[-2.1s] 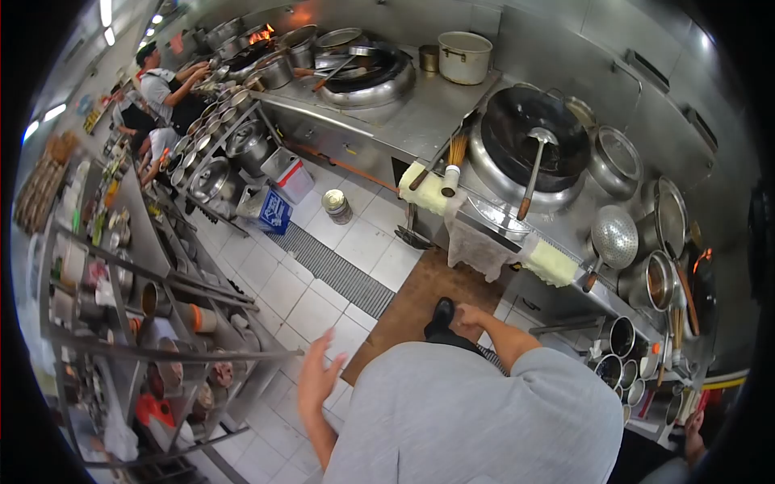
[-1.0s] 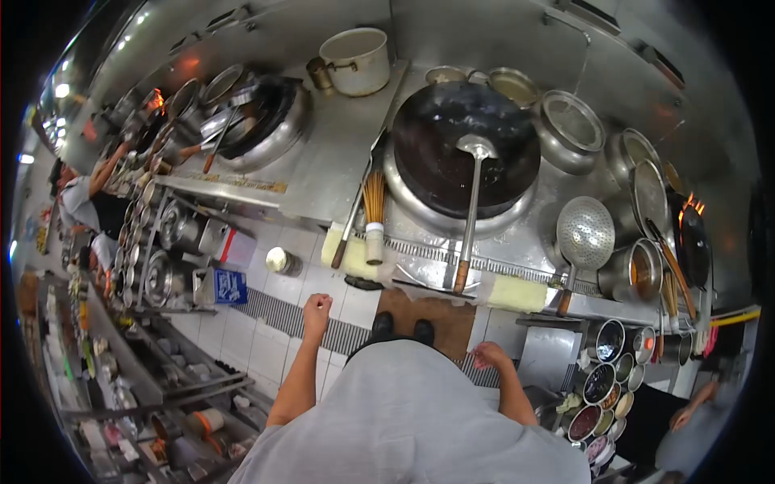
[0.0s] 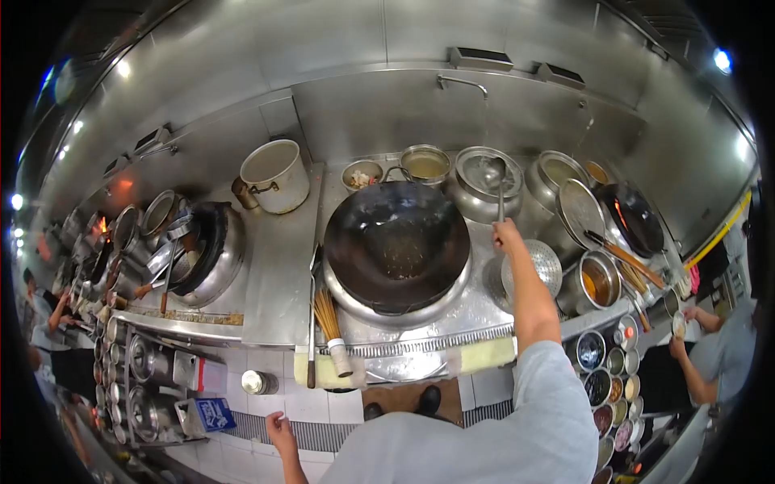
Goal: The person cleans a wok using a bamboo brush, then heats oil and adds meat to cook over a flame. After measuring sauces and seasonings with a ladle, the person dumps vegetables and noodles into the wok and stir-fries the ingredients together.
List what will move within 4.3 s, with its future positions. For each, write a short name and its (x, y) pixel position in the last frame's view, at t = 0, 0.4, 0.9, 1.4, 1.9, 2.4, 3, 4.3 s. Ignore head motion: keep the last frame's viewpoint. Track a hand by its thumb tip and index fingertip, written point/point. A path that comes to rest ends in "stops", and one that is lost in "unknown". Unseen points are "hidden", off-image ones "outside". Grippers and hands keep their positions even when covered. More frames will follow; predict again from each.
long steel ladle: (500, 197) (497, 197) (484, 274) (523, 303) (528, 307) (530, 320) stops
bamboo wok brush: (332, 332) (332, 332) (332, 332) (332, 332) (332, 332) (332, 332) (332, 332) (336, 359)
long dark-handled metal spatula: (312, 317) (312, 317) (312, 317) (312, 317) (312, 317) (312, 326) (315, 308) (188, 251)
left hand: (285, 417)/(281, 411) (333, 402)/(331, 401) (398, 339)/(396, 312) (376, 368)/(377, 346) (324, 475)/(320, 472) (324, 393)/(313, 385) (314, 371)/(304, 360) (189, 293)/(184, 285)
right hand: (496, 220)/(497, 217) (503, 210)/(502, 213) (509, 317)/(503, 320) (496, 355)/(516, 340) (535, 370)/(540, 347) (508, 423)/(520, 410) (473, 431)/(477, 420) (337, 387)/(347, 361)

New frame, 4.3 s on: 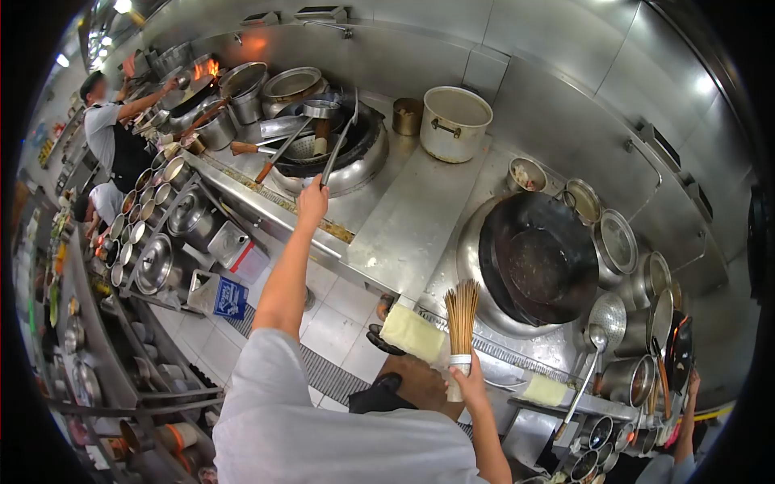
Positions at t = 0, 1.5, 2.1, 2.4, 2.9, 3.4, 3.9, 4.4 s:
black iron wok: (542, 258) (546, 266) (559, 303) (586, 296) (615, 294) (555, 277) (554, 265) (554, 265)
bamboo wok brush: (460, 336) (576, 455) (593, 421) (595, 408) (594, 400) (617, 364) (600, 259) (594, 250)
long dark-handled metal spatula: (340, 139) hidden (338, 175) stops
left hand: (324, 183)/(322, 172) (505, 281)/(508, 272) (523, 299)/(527, 317) (588, 278)/(585, 294) (637, 297)/(624, 310) (520, 288)/(520, 302) (515, 344)/(516, 336) (461, 373)/(461, 365)
right hand: (451, 366)/(468, 343) (550, 464)/(546, 462) (567, 435)/(565, 435) (571, 424)/(569, 423) (570, 414)/(570, 411) (594, 377)/(594, 369) (586, 282)/(597, 271) (577, 273)/(592, 257)

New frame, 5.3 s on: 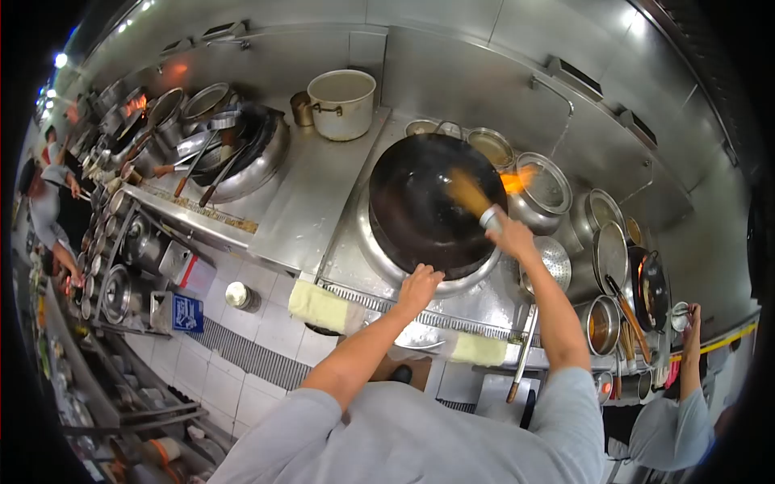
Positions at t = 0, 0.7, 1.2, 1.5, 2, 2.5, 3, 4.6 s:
bamboo wok brush: (476, 203) (486, 195) (408, 210) (451, 263) (499, 288) (480, 312) stops
left hand: (438, 278)/(441, 274) (431, 297)/(442, 269) (433, 301)/(446, 273) (431, 300)/(444, 273) (423, 304)/(439, 274) (416, 319)/(427, 291) (387, 382)/(401, 367) (425, 304)/(442, 277)
right hand: (492, 231)/(500, 206) (486, 224)/(498, 202) (431, 233)/(440, 209) (494, 260)/(502, 230) (489, 302)/(503, 299) (467, 334)/(485, 328) (441, 410)/(451, 403) outside

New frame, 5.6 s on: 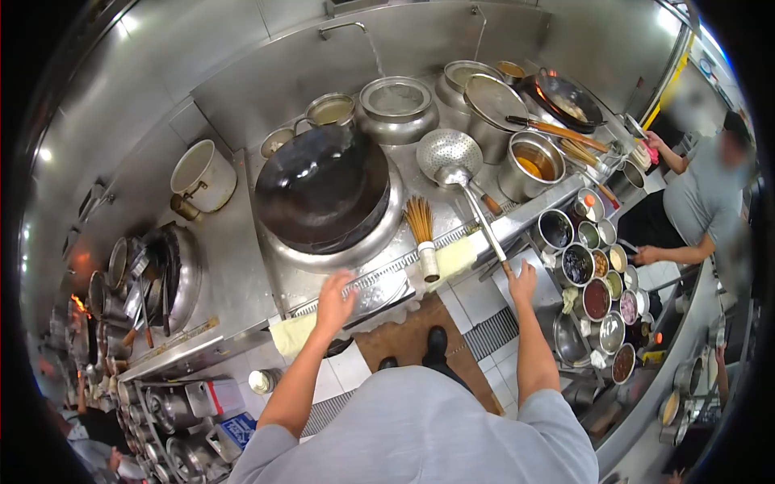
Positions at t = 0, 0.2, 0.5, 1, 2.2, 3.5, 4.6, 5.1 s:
long steel ladle: (477, 215) (477, 212) (489, 188) (514, 225) (479, 180) (504, 211) (320, 310) (392, 371)
perforated steel skimmer: (449, 156) (449, 156) (449, 156) (442, 137) (439, 153) stops
thin grayish-white cloth: (385, 317) (385, 317) hidden hidden hidden (389, 324) (382, 331) (374, 305)
left hand: (356, 289)/(356, 274) (421, 280)/(423, 276) (474, 212)/(473, 217) (454, 171)/(450, 174) (457, 193)/(454, 195) (365, 340)/(367, 333) (394, 381)/(382, 375) (356, 332)/(369, 335)
right hand: (509, 271)/(522, 256) (496, 264)/(503, 259) (507, 252)/(509, 247) (530, 286)/(537, 282) (489, 241)/(492, 234) (480, 326)/(490, 330) (385, 388)/(384, 389) (462, 431)/(462, 423)

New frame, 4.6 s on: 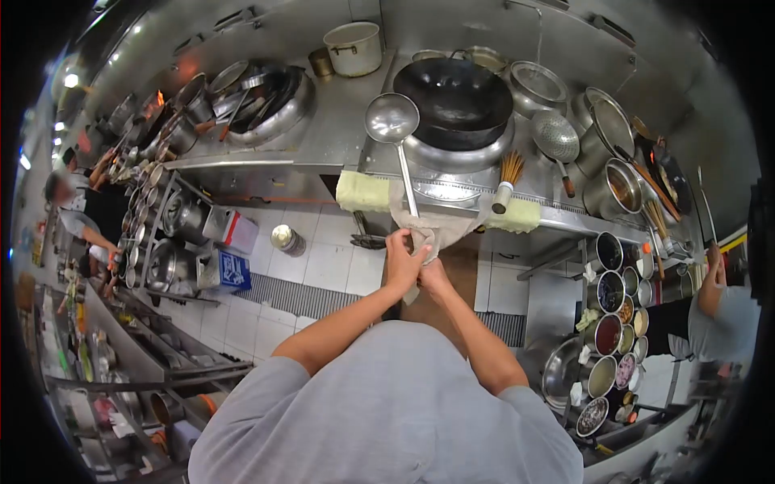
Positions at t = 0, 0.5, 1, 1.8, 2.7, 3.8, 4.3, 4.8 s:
long steel ladle: (403, 167) (433, 237) (489, 88) (522, 155) (504, 160) (502, 151) (549, 176) (545, 181)
thin grayish-white cloth: (430, 232) (435, 212) (436, 230) stops
left hand: (431, 244)/(422, 237) (426, 189)/(432, 203) (393, 289)/(399, 275) (441, 131)/(440, 117) (455, 141)/(452, 132) (442, 152)/(445, 124) (447, 156)/(455, 127) (447, 159)/(453, 128)
right hand: (413, 254)/(411, 257) (455, 329)/(458, 325) (479, 196)/(492, 183) (485, 200)/(492, 202) (485, 218)/(497, 216) (486, 213)/(498, 205) (535, 211)/(550, 201) (527, 256)/(540, 251)

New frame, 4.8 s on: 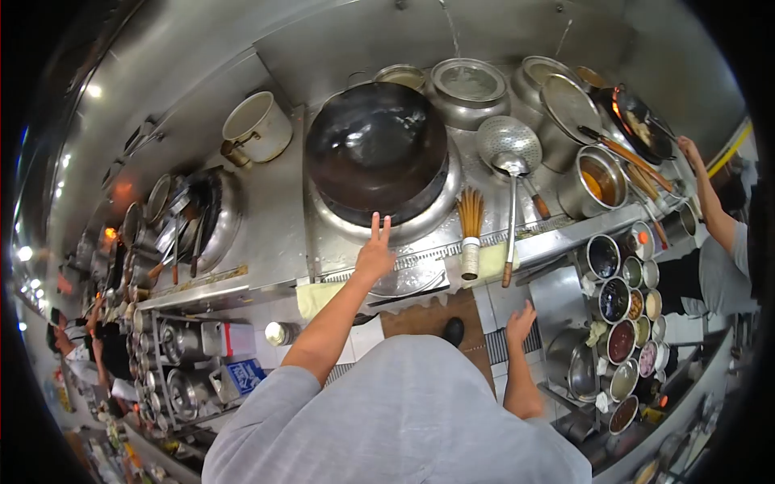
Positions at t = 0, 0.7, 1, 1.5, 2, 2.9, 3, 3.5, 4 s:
long steel ladle: (512, 212) (516, 210) (509, 312) (434, 468) (451, 455) (499, 413) (484, 424) (576, 327) (621, 213)
left hand: (393, 253)/(386, 214) (385, 254)/(384, 221) (387, 246)/(386, 220) (437, 284)/(444, 265) (475, 445)/(493, 438) (441, 413)/(456, 396) (434, 389)/(449, 372) (412, 307)/(414, 304) (473, 301)/(459, 282)
right hand: (515, 305)/(528, 293) (501, 255)/(500, 261) (468, 373)/(467, 381) (425, 460)/(422, 457) (437, 465)/(441, 462) (480, 443)/(480, 448) (483, 429)/(483, 435) (531, 377)/(535, 373) (622, 245)/(624, 246)

